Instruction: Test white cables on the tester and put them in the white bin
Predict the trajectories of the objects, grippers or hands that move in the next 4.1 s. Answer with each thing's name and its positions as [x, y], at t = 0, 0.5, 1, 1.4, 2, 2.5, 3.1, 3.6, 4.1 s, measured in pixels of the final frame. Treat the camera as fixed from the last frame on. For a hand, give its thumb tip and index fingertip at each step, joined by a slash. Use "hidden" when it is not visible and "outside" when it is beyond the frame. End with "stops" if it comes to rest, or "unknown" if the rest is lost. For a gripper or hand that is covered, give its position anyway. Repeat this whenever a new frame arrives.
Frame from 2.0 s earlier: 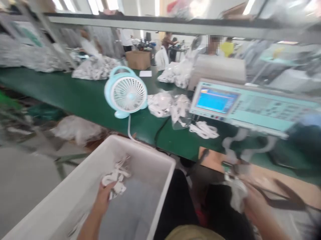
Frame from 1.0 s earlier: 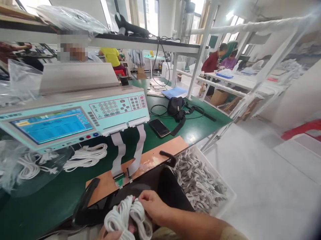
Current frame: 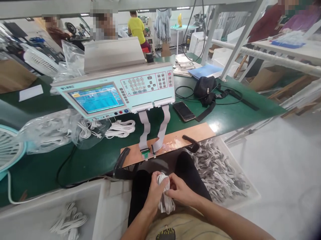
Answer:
coiled white cable: [166, 192] [167, 197] [174, 183] [170, 186] [161, 185] [158, 174] stops
coiled white cable: [161, 197] [161, 200] [163, 197] [158, 206] [153, 202] [147, 194] [137, 194] [148, 187] [149, 188]
left hand: [166, 177]/[162, 177] [159, 173]/[161, 177] [170, 199]/[172, 191] [166, 189]/[166, 191] [159, 177]/[157, 182] [150, 172]/[154, 167] [148, 166]/[150, 173] [146, 163]/[149, 169] [147, 162]/[150, 167]
right hand: [167, 192]/[168, 184] [167, 194]/[170, 188] [171, 175]/[179, 175] [173, 182]/[174, 175] [165, 177]/[166, 178] [154, 162]/[157, 165] [151, 159]/[153, 163] stops

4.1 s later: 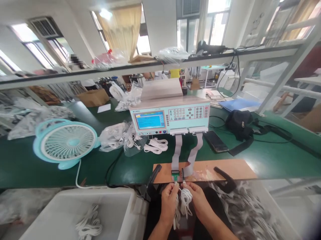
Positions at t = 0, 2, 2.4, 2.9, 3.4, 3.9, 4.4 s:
coiled white cable: [177, 215] outside outside outside [186, 201] stops
left hand: [178, 184]/[179, 191] [197, 224]/[196, 227] outside outside [182, 191]/[183, 193] [181, 190]/[181, 197] [180, 189]/[179, 198]
right hand: [183, 183]/[181, 187] outside outside [194, 237]/[193, 239] [185, 186]/[186, 191] [183, 186]/[186, 192] [183, 184]/[185, 190]

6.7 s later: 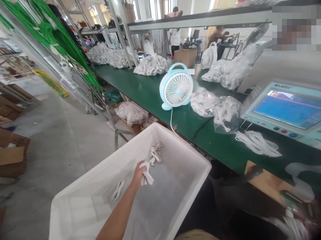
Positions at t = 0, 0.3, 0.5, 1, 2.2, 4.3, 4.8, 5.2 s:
coiled white cable: [148, 174] [228, 223] outside outside outside hidden hidden hidden
coiled white cable: [144, 175] [219, 225] outside outside outside hidden hidden hidden
left hand: [146, 169]/[145, 162] [228, 221]/[238, 197] outside/[303, 224] outside outside unknown

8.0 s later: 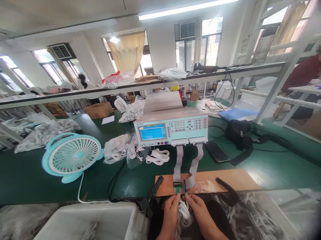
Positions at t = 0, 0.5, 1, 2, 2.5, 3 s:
coiled white cable: [184, 211] [195, 231] hidden hidden hidden hidden
coiled white cable: [181, 231] [187, 233] outside outside [192, 224] [187, 215]
right hand: [185, 195]/[183, 202] [196, 211]/[195, 216] [233, 222]/[231, 216] outside/[200, 234] [193, 209]/[193, 214] [187, 199]/[187, 205]

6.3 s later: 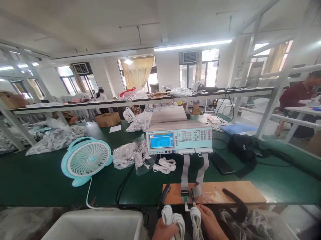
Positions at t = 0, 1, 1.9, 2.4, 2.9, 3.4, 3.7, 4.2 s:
coiled white cable: [196, 221] outside hidden hidden hidden hidden hidden hidden
coiled white cable: [179, 225] outside [214, 239] outside [203, 237] [198, 224] [198, 222] [198, 222]
coiled white cable: [168, 217] outside outside outside [188, 229] [182, 218] [180, 212] [180, 212]
left hand: [181, 219]/[180, 216] outside/[210, 239] outside outside [198, 222]/[195, 225] [191, 213]/[189, 216] [189, 210]/[187, 216] [189, 208]/[186, 212]
right hand: [195, 206]/[195, 213] outside [210, 238]/outside outside [203, 217]/[205, 224] [196, 205]/[198, 213] [195, 202]/[198, 210] [195, 202]/[198, 211]

